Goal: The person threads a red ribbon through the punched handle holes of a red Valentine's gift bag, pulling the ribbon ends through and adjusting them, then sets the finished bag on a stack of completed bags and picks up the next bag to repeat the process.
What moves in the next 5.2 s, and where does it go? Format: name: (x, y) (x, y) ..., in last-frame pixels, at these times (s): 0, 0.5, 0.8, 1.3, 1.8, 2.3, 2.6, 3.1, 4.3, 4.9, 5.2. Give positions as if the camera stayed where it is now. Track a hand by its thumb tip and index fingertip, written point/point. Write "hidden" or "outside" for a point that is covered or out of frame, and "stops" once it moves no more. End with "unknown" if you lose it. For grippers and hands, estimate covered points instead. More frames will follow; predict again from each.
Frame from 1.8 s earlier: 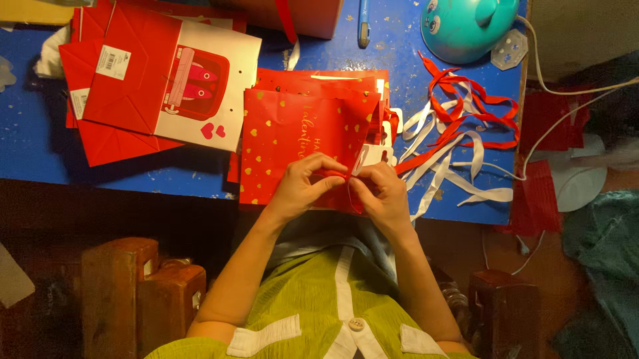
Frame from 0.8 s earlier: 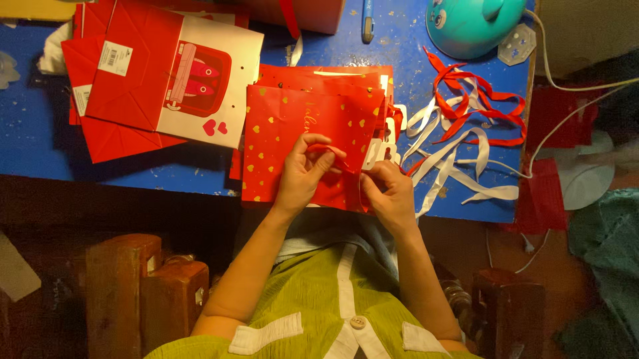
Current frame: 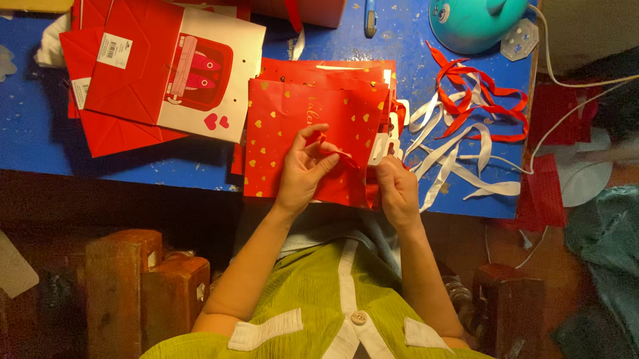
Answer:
red ribbon: (337, 156) (321, 176) (322, 183) (328, 164) (317, 144) (325, 183) (323, 197) (312, 164) (297, 160) (298, 163) (325, 183)
left hand: (337, 155)/(326, 122) (325, 148)/(313, 117) (328, 167)/(317, 126) (328, 144)/(330, 124) (285, 104)/(280, 89) (257, 167)/(259, 145) (268, 167)/(267, 158) (272, 170)/(248, 152) (360, 141)/(367, 133) (366, 137)/(359, 141) (360, 141)/(354, 141)
right hand: (378, 166)/(366, 170) (368, 168)/(369, 155) (371, 166)/(377, 144) (382, 167)/(409, 139) (358, 191)/(352, 198) (362, 181)/(357, 157) (387, 181)/(389, 171) (335, 197)/(344, 164) (392, 147)/(387, 127) (372, 143)/(381, 128) (364, 145)/(370, 138)

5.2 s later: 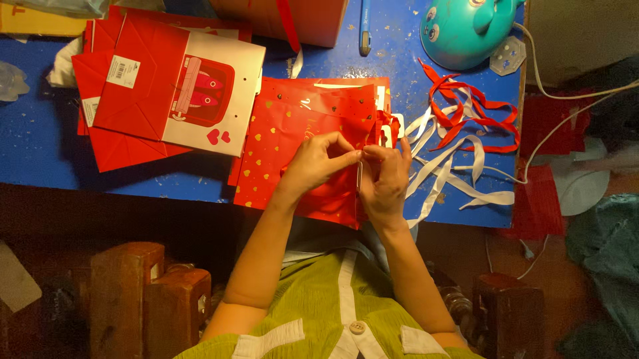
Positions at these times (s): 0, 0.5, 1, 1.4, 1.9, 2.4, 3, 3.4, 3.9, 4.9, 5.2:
red ribbon: (324, 194) (323, 193) (328, 200) (329, 193) (338, 183) (340, 174) (342, 173) (347, 167) (348, 182) (343, 173) (344, 171)
left hand: (358, 153)/(352, 153) (355, 153)/(351, 157) (353, 146)/(353, 152) (351, 145)/(357, 143) (349, 157)/(351, 147) (331, 146)/(335, 131) (326, 150)/(324, 132) (348, 174)/(357, 172) (350, 193)/(347, 151) (343, 179)/(344, 152) (339, 179)/(334, 153)
right hand: (362, 157)/(368, 150) (380, 161)/(385, 151) (367, 165)/(371, 154) (366, 168)/(371, 151) (379, 161)/(384, 148) (372, 163)/(379, 154) (370, 166)/(376, 155) (377, 163)/(382, 149) (383, 156)/(383, 149) (367, 164)/(379, 149) (364, 165)/(375, 150)

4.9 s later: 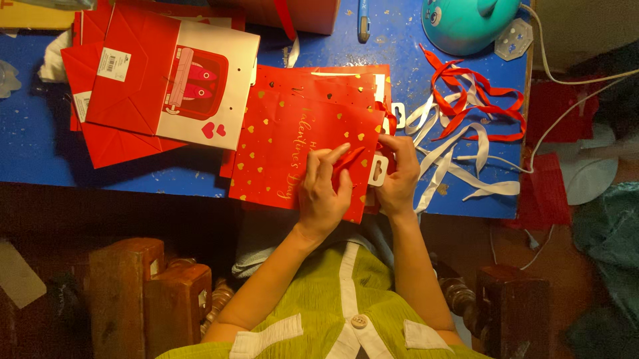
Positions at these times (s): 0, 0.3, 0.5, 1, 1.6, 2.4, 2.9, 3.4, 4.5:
red ribbon: (343, 166) (344, 163) (341, 166) (345, 161) (349, 163) (351, 170) (356, 166) (359, 171) (351, 169)
left hand: (343, 171)/(344, 144) (339, 171)/(334, 145) (332, 162)/(326, 138) (336, 160)/(342, 138) (359, 163)/(348, 136) (365, 179)/(360, 152) (356, 172)/(354, 155) (384, 193)/(362, 153) (362, 174)/(355, 135)
right hand: (368, 156)/(380, 140) (365, 157)/(375, 141) (368, 156)/(376, 142) (378, 152)/(384, 148) (382, 147)/(388, 143) (364, 155)/(379, 144) (370, 156)/(380, 147) (390, 142)/(391, 142) (378, 154)/(383, 125)

